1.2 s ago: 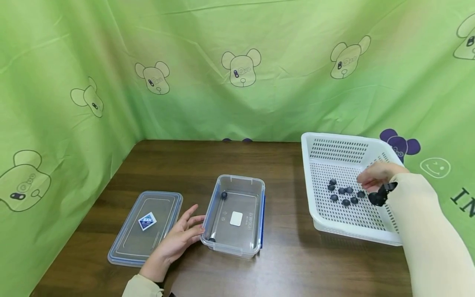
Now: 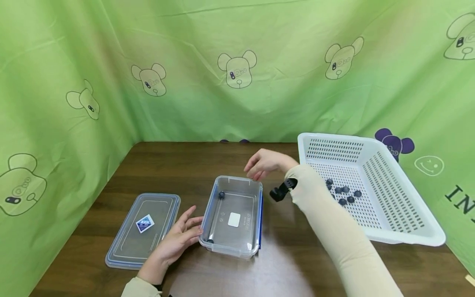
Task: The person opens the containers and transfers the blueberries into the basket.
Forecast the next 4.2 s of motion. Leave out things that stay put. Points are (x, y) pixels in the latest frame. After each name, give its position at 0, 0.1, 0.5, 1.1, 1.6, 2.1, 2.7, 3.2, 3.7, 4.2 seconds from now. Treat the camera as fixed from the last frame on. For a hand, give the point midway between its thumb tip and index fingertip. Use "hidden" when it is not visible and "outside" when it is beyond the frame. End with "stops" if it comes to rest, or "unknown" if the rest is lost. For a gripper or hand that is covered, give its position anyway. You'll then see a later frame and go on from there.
dark blueberry: (221, 196) (221, 196) (221, 196) (220, 199) (220, 199) (227, 185) (258, 168) (295, 162) (319, 168) (322, 184)
right hand: (260, 174) (253, 179) (240, 195) (232, 200) (233, 202) (241, 188) (272, 172) (307, 165) (332, 172) (334, 188)

